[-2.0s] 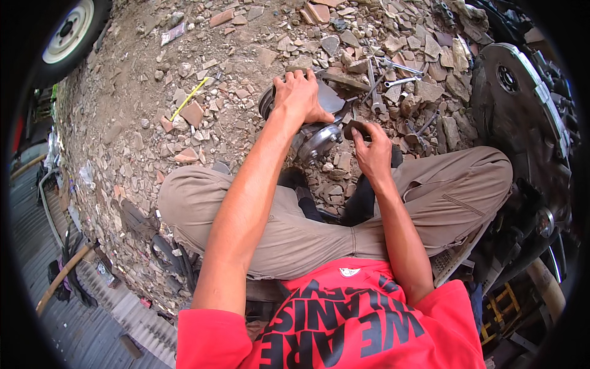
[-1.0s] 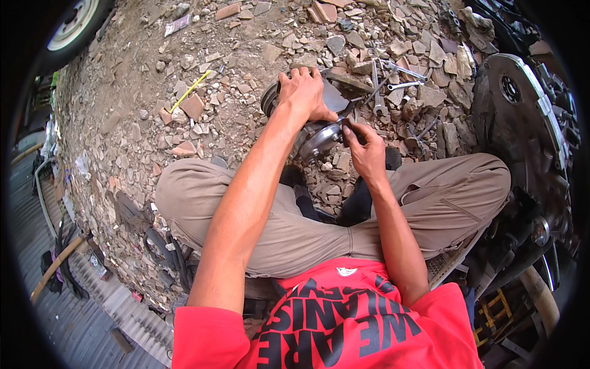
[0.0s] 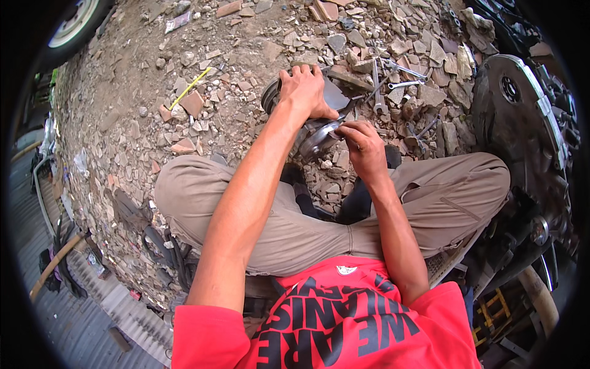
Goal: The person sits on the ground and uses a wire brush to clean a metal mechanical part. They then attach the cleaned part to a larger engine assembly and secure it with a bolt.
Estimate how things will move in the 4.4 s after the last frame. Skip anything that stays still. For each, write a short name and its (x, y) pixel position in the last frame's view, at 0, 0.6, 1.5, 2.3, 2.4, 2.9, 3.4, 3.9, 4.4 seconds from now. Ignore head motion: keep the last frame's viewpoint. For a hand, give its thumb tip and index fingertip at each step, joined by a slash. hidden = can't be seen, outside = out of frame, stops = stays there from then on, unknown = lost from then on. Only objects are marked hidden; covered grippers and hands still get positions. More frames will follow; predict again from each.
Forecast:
small dark brown piece of sandpaper: (339, 135) (338, 138) (355, 132) (341, 131) (341, 132) (357, 130) (348, 137) (349, 142) (354, 139)
right hand: (347, 138)/(341, 131) (350, 140)/(341, 131) (357, 137)/(351, 130) (346, 142)/(336, 139) (344, 143)/(335, 140) (361, 134)/(353, 127) (351, 138)/(343, 129) (350, 140)/(348, 131) (350, 140)/(352, 133)

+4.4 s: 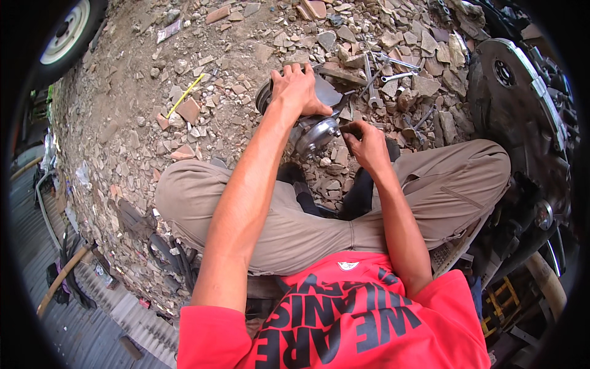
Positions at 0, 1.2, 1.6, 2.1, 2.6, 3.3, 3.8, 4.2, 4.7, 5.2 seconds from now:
small dark brown piece of sandpaper: (350, 135) (347, 129) (345, 131) (339, 135) (328, 144) (324, 148) (326, 146) (325, 147) (341, 152) (341, 138)
right hand: (346, 135)/(348, 129) (354, 115)/(357, 121) (350, 120)/(356, 128) (344, 124)/(348, 130) (335, 130)/(339, 137) (335, 133)/(341, 138) (334, 133)/(339, 138) (336, 135)/(342, 140) (336, 138)/(336, 138) (339, 140)/(334, 132)

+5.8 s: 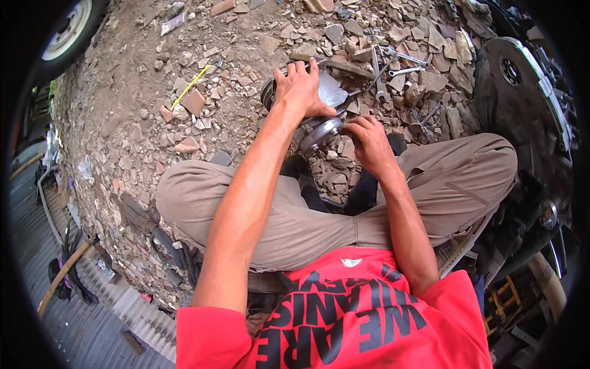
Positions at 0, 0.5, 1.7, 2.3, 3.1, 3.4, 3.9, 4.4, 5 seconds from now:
metal compressor with bracket and pulley: (310, 110) (310, 110) (311, 90) (311, 98) (299, 105) (313, 128) (354, 203) (532, 260) hidden
small dark brown piece of sandpaper: (348, 132) (367, 126) hidden (376, 122) (376, 122) (376, 122) (376, 122) (376, 122) hidden
left hand: (330, 114)/(309, 58) (331, 113)/(309, 58) (258, 72)/(260, 83) (276, 71)/(263, 83) (257, 90)/(275, 93) (270, 115)/(290, 114) (281, 160)/(303, 165) (249, 147)/(298, 180) unknown
right hand: (351, 136)/(342, 127) (364, 126)/(365, 115) (348, 64)/(361, 73) (354, 80)/(346, 87) (338, 81)/(334, 92) (360, 94)/(363, 108) (489, 161)/(464, 163) unknown

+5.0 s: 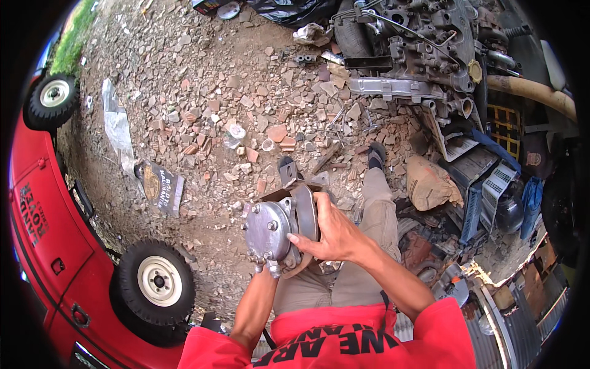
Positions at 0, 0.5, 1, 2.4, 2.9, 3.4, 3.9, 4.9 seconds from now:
metal compressor with bracket and pulley: (284, 229) (266, 234) (264, 201) (345, 49) (363, 84) (377, 88) (385, 95) (361, 100)
left hand: (274, 216)/(287, 213) (246, 227)/(259, 224) (240, 201)/(253, 201) (328, 16)/(339, 33) (346, 81)/(355, 97) (362, 86)/(376, 99) (371, 90)/(377, 102) (336, 75)/(337, 83)
right hand: (295, 239)/(310, 200) (277, 256)/(289, 232) (335, 202)/(362, 158) (371, 82)/(372, 90) (392, 100)/(394, 107) (398, 103)/(400, 109) (404, 107)/(404, 114) (378, 132)/(362, 132)

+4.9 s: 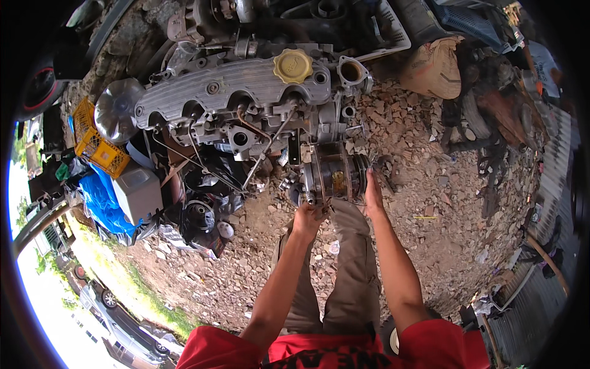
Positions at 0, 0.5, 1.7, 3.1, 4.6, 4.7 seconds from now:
metal compressor with bracket and pulley: (334, 175) (329, 186) (337, 177) (334, 161) stops
left hand: (307, 204)/(314, 196) (284, 183)/(307, 184) (300, 158)/(313, 167) (315, 170)/(301, 177) (312, 166)/(301, 155) (310, 165)/(299, 155)
right hand: (370, 169)/(366, 170) (376, 188)/(359, 186) (380, 168)/(367, 165) (380, 149)/(370, 149) (383, 154)/(365, 148) (383, 153)/(365, 147)

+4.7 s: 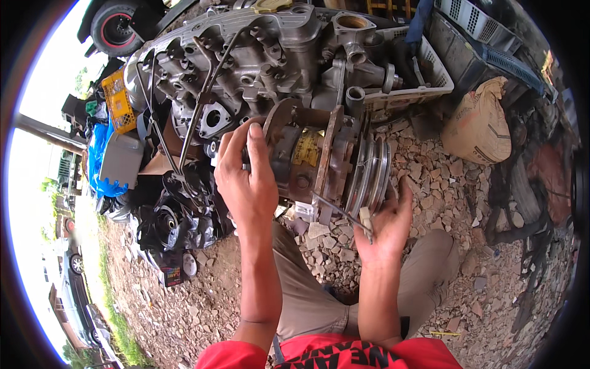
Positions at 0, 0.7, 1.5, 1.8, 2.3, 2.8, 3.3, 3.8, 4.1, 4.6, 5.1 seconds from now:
left hand: (256, 127)/(254, 121) (260, 126)/(260, 122) (262, 125)/(259, 119) (260, 125)/(258, 119) (263, 125)/(260, 119) (265, 124)/(260, 118) (267, 123)/(262, 116) (269, 122)/(262, 117) (266, 125)/(260, 119) stops
right hand: (409, 180)/(379, 170) (397, 231)/(383, 228) (371, 211)/(389, 179) (371, 209)/(384, 179) (376, 176)/(383, 152) (367, 186)/(373, 177) (358, 232)/(380, 198) (318, 226)/(319, 215) (337, 231)/(338, 211) (406, 179)/(369, 163) (433, 304)/(408, 260)

